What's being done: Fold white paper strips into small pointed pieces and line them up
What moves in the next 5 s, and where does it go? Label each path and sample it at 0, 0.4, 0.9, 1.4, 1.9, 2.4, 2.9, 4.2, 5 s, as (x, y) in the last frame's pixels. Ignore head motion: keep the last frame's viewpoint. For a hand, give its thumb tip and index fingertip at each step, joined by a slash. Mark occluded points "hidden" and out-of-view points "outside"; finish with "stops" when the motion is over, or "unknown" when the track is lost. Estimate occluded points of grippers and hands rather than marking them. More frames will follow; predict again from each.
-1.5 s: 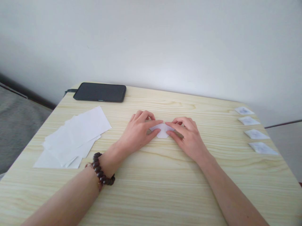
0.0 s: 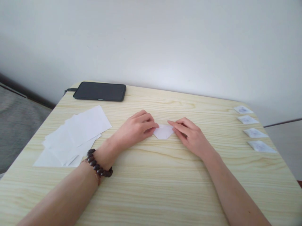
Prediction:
left hand: (156, 128)/(158, 129) (154, 133)/(159, 131) (149, 135)/(158, 131) (149, 135)/(161, 131) (142, 137)/(150, 132) (159, 133)/(160, 129) (159, 133)/(157, 134) (155, 134)/(159, 134) (156, 131)/(154, 133)
right hand: (175, 130)/(167, 125) (173, 133)/(166, 131) (179, 137)/(170, 133) (179, 137)/(167, 131) (176, 139)/(171, 134) (173, 137)/(173, 135) (175, 137)/(175, 130) (176, 137)/(173, 137) (177, 134)/(174, 133)

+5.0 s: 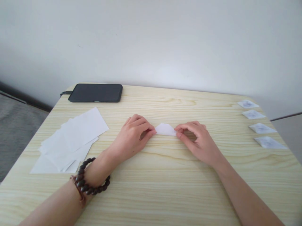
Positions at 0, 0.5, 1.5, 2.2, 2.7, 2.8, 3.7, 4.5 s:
folded white paper: (165, 130) (165, 130) (163, 128) (162, 127) (162, 128) (161, 130) (162, 134) (163, 144)
left hand: (155, 132)/(154, 134) (154, 131)/(154, 132) (148, 133)/(163, 132) (150, 132)/(162, 133) (157, 137)/(158, 131) (157, 136)/(157, 131) (159, 135)/(155, 133) (160, 141)/(158, 145)
right hand: (178, 134)/(174, 133) (178, 132)/(174, 133) (182, 130)/(177, 127) (182, 135)/(171, 136) (172, 137)/(167, 132) (172, 137)/(167, 135) (176, 136)/(171, 137) (170, 143)/(168, 144)

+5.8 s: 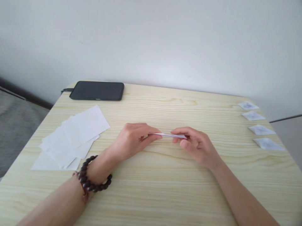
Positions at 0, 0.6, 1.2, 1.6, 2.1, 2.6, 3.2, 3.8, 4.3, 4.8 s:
left hand: (160, 136)/(161, 136) (161, 140)/(156, 148) (159, 144)/(157, 147) (161, 141)/(155, 146) (155, 135)/(152, 136) (159, 134)/(163, 133) (159, 134)/(161, 135) (160, 134)/(161, 137) (163, 139)/(166, 139) (163, 139)/(169, 139)
right hand: (176, 143)/(170, 133) (171, 141)/(177, 150) (173, 141)/(177, 152) (171, 141)/(175, 152) (179, 136)/(180, 144) (181, 135)/(180, 132) (183, 141)/(182, 141) (177, 141)/(174, 142) (177, 139)/(178, 139) (175, 139)/(173, 137)

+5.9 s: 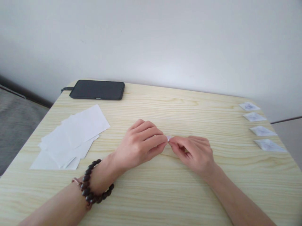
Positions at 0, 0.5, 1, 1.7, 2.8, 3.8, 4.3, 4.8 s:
folded white paper: (168, 138) (168, 139) (169, 138) (172, 142) (151, 156) (154, 152) (154, 148) (170, 139)
left hand: (165, 142)/(167, 142) (165, 142)/(165, 144) (165, 140)/(166, 141) (166, 143)/(170, 144) (168, 148)/(168, 153) (168, 152)/(167, 156) (167, 147)/(166, 151) (165, 144)/(165, 143)
right hand: (172, 143)/(172, 144) (171, 145)/(169, 144) (171, 142)/(175, 138) (173, 143)/(175, 142) (174, 152)/(171, 151) (173, 153)/(174, 157) (174, 147)/(175, 154) (177, 143)/(175, 138)

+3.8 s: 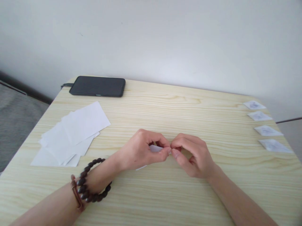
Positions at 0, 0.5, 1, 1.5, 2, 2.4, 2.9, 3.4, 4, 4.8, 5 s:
folded white paper: (154, 150) (155, 146) (171, 137) (176, 139) (177, 140) (178, 140) (177, 140) (176, 141) (177, 138) (181, 145) (182, 147)
left hand: (168, 151)/(168, 154) (168, 146)/(167, 149) (166, 142)/(166, 141) (162, 136)/(162, 136) (163, 137)/(164, 137) (164, 137)/(164, 135) (163, 135)/(163, 135) (161, 135)/(163, 137) (164, 133)/(160, 131) (164, 141)/(168, 141) (162, 142)/(170, 142)
right hand: (174, 151)/(175, 156) (175, 146)/(176, 153) (179, 142)/(177, 136) (176, 144)/(174, 143) (178, 142)/(175, 144) (177, 144)/(176, 145) (177, 143)/(176, 145) (178, 144)/(173, 144) (176, 141)/(177, 139) (174, 141)/(172, 139) (174, 141)/(173, 142)

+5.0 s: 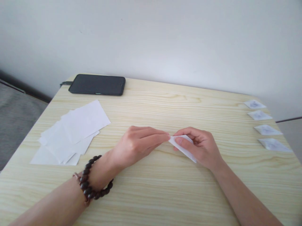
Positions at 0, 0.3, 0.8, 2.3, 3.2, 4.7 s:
folded white paper: (183, 146) (185, 148) (179, 141) (172, 125) (172, 130) (163, 135)
left hand: (162, 141)/(170, 141) (163, 145)/(172, 145) (163, 136)/(168, 131) (159, 127)/(158, 133) (160, 133)/(151, 145) (166, 145)/(171, 125)
right hand: (175, 140)/(173, 140) (176, 141)/(172, 139) (177, 139)/(174, 137) (184, 129)/(180, 134) (184, 131)/(181, 142) (172, 144)/(174, 140)

